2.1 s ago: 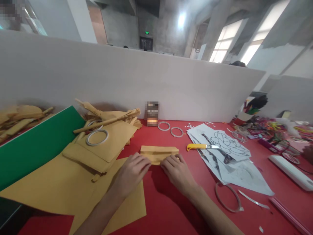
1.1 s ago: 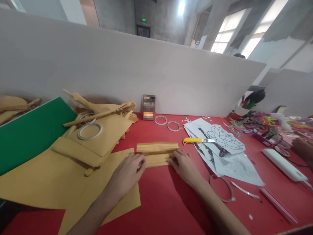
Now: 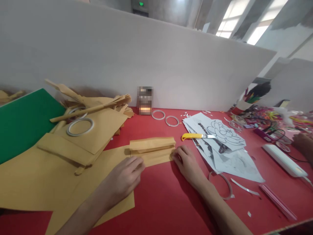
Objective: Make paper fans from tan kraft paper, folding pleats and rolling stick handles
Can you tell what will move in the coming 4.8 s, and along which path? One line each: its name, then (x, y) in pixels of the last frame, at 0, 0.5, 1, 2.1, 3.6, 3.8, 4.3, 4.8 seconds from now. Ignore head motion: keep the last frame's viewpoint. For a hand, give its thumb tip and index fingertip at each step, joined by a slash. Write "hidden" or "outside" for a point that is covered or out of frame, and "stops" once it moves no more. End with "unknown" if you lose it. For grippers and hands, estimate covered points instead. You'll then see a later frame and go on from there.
left hand: (139, 171)/(146, 169) (135, 171)/(146, 170) (136, 170)/(143, 170) (126, 177)/(140, 170) (137, 187)/(138, 169) (135, 186)/(138, 171) (122, 184)/(131, 170) (129, 184)/(139, 169)
right hand: (175, 155)/(173, 158) (167, 167)/(159, 165) (148, 169)/(144, 171) (150, 177)/(143, 172) (151, 175)/(144, 172) (149, 177)/(144, 172) (143, 182)/(141, 168) (144, 182)/(141, 170)

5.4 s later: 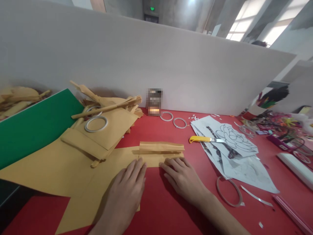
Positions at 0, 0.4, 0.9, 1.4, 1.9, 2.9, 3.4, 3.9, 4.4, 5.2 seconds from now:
left hand: (139, 178)/(147, 167) (156, 179)/(161, 164) (155, 179)/(162, 165) (154, 181)/(161, 163) (154, 181)/(159, 164) (154, 181)/(160, 164) (148, 179)/(155, 164) (137, 180)/(148, 167) (142, 180)/(150, 167) (144, 180)/(148, 163)
right hand: (166, 173)/(161, 166) (167, 172)/(161, 165) (171, 172)/(166, 167) (169, 174)/(163, 164) (173, 175)/(169, 163) (165, 180)/(162, 164) (179, 177)/(175, 163) (152, 183)/(158, 162) (152, 185)/(154, 164) (152, 184)/(154, 164)

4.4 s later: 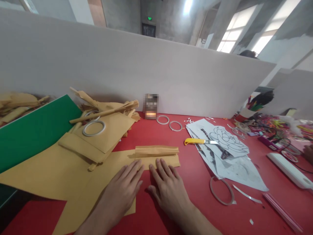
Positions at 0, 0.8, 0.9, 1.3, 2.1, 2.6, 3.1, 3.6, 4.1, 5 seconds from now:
pleated tan kraft paper: (156, 156) (157, 156) (157, 157) (157, 157) (156, 155) (157, 154) (165, 187) (156, 179) (155, 181) (158, 160)
left hand: (138, 182)/(146, 170) (141, 182)/(145, 166) (139, 181)/(144, 166) (133, 180)/(142, 166) (145, 176)/(155, 171) (147, 162)/(148, 168) (154, 164)/(150, 170) (143, 163)/(149, 165) (142, 168)/(149, 169) (144, 154)/(145, 155)
right hand: (148, 186)/(150, 166) (148, 186)/(150, 166) (148, 185)/(151, 166) (170, 179)/(170, 164) (174, 173)/(170, 162) (164, 162)/(161, 166) (166, 164)/(168, 168) (164, 161)/(163, 164) (166, 171)/(164, 170) (163, 155)/(165, 159)

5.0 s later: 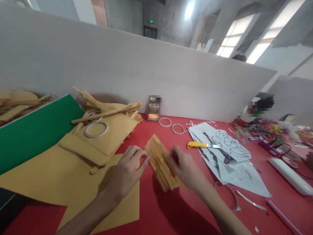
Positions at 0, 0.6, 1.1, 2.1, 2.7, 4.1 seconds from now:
pleated tan kraft paper: (163, 163) (158, 148) (152, 200) (169, 154) (161, 195) (164, 205)
left hand: (148, 158)/(149, 159) (145, 158)/(150, 160) (160, 171)/(156, 181) (146, 156)/(150, 154) (158, 176)/(153, 183) unknown
right hand: (168, 158)/(170, 163) (168, 155)/(171, 141) (162, 160)/(162, 164) (172, 172)/(164, 170) (167, 155)/(166, 151) (158, 167)/(159, 171)

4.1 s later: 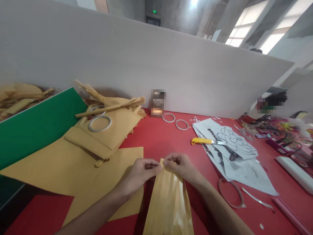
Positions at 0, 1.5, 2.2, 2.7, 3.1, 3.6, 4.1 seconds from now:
pleated tan kraft paper: (169, 199) (159, 197) (159, 186) (156, 188) (150, 189) (149, 191) (153, 187)
right hand: (162, 162)/(163, 166) (167, 157)/(168, 163) (173, 150)/(175, 156) (173, 153)/(175, 158) (166, 160)/(166, 164) (162, 163)/(161, 165) (164, 163)/(162, 165)

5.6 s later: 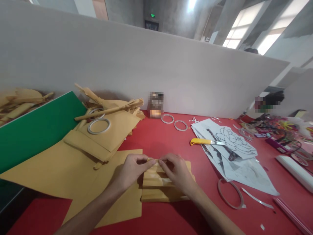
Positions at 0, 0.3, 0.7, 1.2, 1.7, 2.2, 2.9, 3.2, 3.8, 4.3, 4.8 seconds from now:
pleated tan kraft paper: (164, 181) (164, 180) (164, 180) (163, 180) (163, 181) (158, 173) (161, 178) (161, 178) (160, 179) (161, 178) (161, 176)
left hand: (157, 160)/(155, 165) (158, 159)/(159, 161) (157, 158)/(157, 162) (154, 156)/(154, 159) (155, 159)/(155, 162) (146, 154)/(147, 155) (148, 158)/(149, 162) (142, 162)/(154, 159) (142, 163)/(154, 159) (142, 160)/(152, 156) (144, 158)/(151, 159)
right hand: (160, 161)/(159, 166) (161, 160)/(160, 164) (161, 160)/(160, 165) (161, 158)/(160, 163) (160, 160)/(159, 164) (170, 156)/(168, 159) (172, 158)/(169, 161) (175, 162)/(170, 161) (174, 165)/(169, 162) (177, 158)/(173, 159) (179, 157)/(173, 158)

